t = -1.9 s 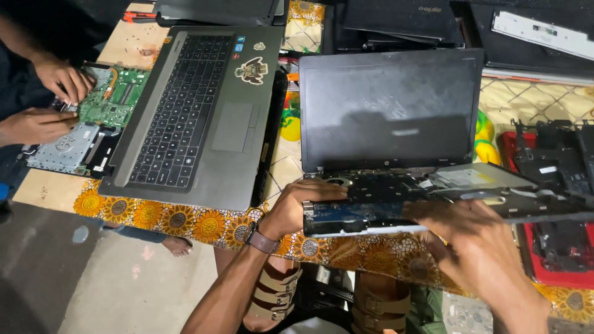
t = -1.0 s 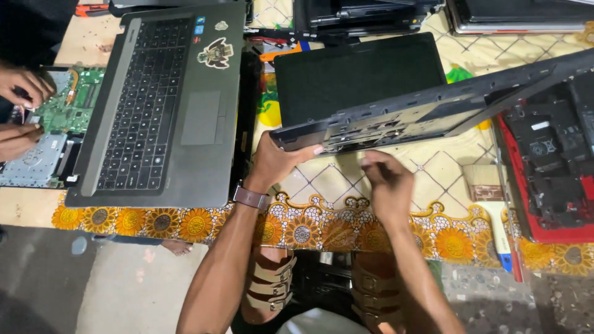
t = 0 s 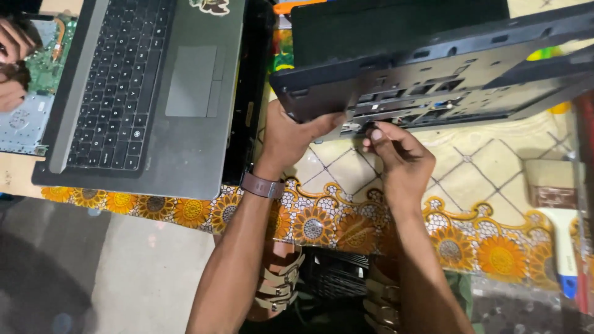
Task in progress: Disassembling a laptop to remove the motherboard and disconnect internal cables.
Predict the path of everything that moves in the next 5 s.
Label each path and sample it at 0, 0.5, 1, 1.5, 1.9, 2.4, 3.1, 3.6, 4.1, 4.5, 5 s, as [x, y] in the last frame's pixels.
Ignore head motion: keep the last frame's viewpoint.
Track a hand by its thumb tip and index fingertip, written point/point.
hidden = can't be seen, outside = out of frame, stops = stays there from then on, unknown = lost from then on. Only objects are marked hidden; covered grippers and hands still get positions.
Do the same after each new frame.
open black laptop with keyboard removed: [408, 74] [392, 79] [381, 79] [378, 83] [377, 80] [369, 81] stops
left hand: [344, 119]/[332, 95] [345, 119]/[333, 93] [342, 119]/[332, 93] [341, 118]/[331, 90] [339, 118]/[330, 91] [341, 113]/[330, 96] [339, 105]/[320, 108] [339, 100]/[328, 92] [339, 101]/[329, 88] [339, 103]/[328, 99] [338, 105]/[329, 89]
right hand: [374, 133]/[378, 125] [362, 146]/[367, 139] [374, 135]/[373, 131] [384, 134]/[382, 130] [379, 129]/[386, 120] [374, 139]/[374, 137] [362, 145]/[367, 133] [360, 144]/[363, 132] [369, 138]/[371, 126] [369, 136]/[372, 128] [366, 136]/[365, 130]

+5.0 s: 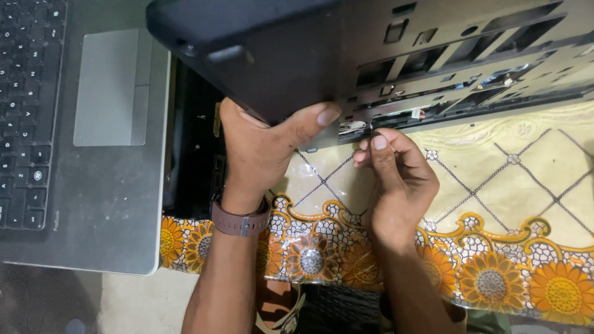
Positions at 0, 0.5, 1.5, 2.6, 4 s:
open black laptop with keyboard removed: [381, 58] [383, 53] [370, 68] [389, 64] [448, 78]
left hand: [333, 107]/[317, 82] [331, 100]/[311, 69] [311, 101]/[271, 51] [289, 115]/[263, 58] [323, 176]/[318, 137]
right hand: [377, 143]/[375, 133] [385, 143]/[394, 125] [363, 155]/[391, 115] [353, 160]/[380, 122] [483, 189]/[488, 166]

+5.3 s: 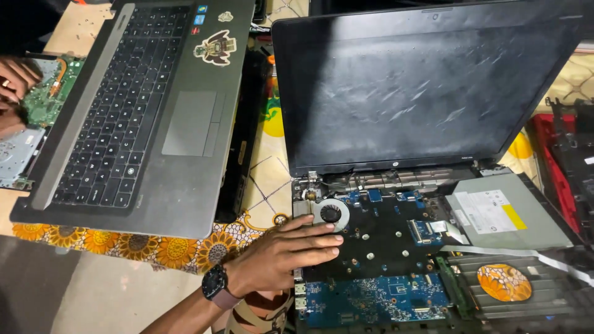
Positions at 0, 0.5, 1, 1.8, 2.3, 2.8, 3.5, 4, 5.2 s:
open black laptop with keyboard removed: [422, 176] [412, 181] stops
left hand: [295, 262]/[337, 254] [294, 265]/[332, 250] [314, 262]/[334, 241] [311, 256]/[331, 240] [295, 276]/[309, 249] outside/[298, 266] outside/[291, 260] [298, 235]/[293, 245] [299, 236]/[296, 252]

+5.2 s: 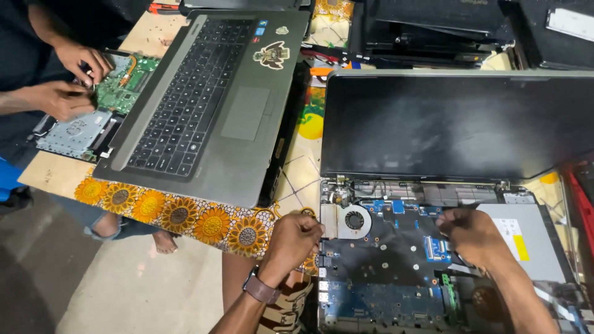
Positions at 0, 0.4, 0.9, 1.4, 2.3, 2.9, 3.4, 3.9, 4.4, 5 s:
blue and black motherboard: [385, 262] [387, 263] [391, 262] [388, 251] [389, 252] [386, 248] [390, 248] [390, 251] [395, 260] [393, 262]
left hand: [324, 229]/[321, 242] [324, 230]/[322, 238] [344, 243]/[332, 219] [403, 294]/[449, 285] outside/[448, 287] outside/[447, 285] [441, 333]/[457, 287] outside/[468, 282] [315, 236]/[336, 213] [313, 257]/[358, 237]
right hand: [441, 223]/[436, 227] [447, 226]/[437, 228] [439, 218]/[439, 218] [442, 214]/[436, 219] [455, 235]/[457, 219] [465, 313]/[466, 307] [471, 313]/[470, 311] [460, 300]/[459, 304] [464, 300]/[459, 277] [476, 296]/[469, 276]

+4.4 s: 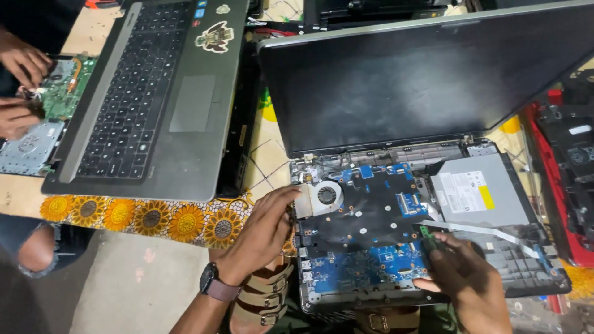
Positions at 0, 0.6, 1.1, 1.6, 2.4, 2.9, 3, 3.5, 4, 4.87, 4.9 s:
blue and black motherboard: [364, 229] [364, 231] [365, 208] [369, 198] [368, 179] [366, 175] [365, 172] [362, 176] [367, 187] [370, 193] [370, 193]
left hand: [285, 218]/[302, 192] [288, 238]/[327, 212] [307, 229]/[324, 203] [320, 212]/[327, 192] [317, 197]/[318, 180] [314, 192]/[316, 179] [314, 192]/[315, 179] [316, 194]/[315, 180] [321, 203]/[321, 185] [318, 205]/[321, 190] [318, 205]/[321, 190]
right hand: [433, 256]/[429, 235] [445, 250]/[439, 233] [477, 212]/[453, 201] [387, 215]/[385, 221] [364, 203]/[363, 190] [345, 202]/[345, 199] [344, 203]/[343, 198] [339, 203]/[341, 189] [340, 203]/[341, 203] [349, 212]/[349, 225] [349, 213]/[349, 226]

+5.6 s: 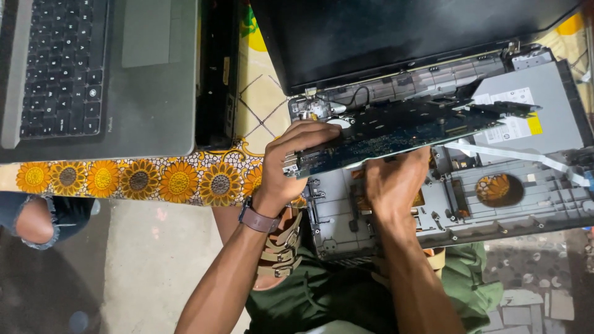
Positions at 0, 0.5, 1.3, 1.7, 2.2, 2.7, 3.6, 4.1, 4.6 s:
blue and black motherboard: [394, 132] [398, 131] [408, 142] [399, 148] [398, 151] [397, 152] [398, 154] stops
left hand: [332, 150]/[337, 133] [331, 151]/[337, 132] [338, 164]/[343, 139] [336, 156]/[344, 142] [336, 159]/[342, 142] [334, 156]/[342, 142] [334, 156]/[346, 146] [313, 191]/[347, 145] [335, 154]/[348, 145]
right hand: [379, 150]/[384, 137] [370, 155]/[379, 138] [374, 160]/[377, 138] [377, 168]/[373, 143] [379, 174]/[364, 143] [384, 173]/[360, 138] [372, 161]/[393, 156] [371, 156]/[397, 153] [362, 154]/[392, 153]

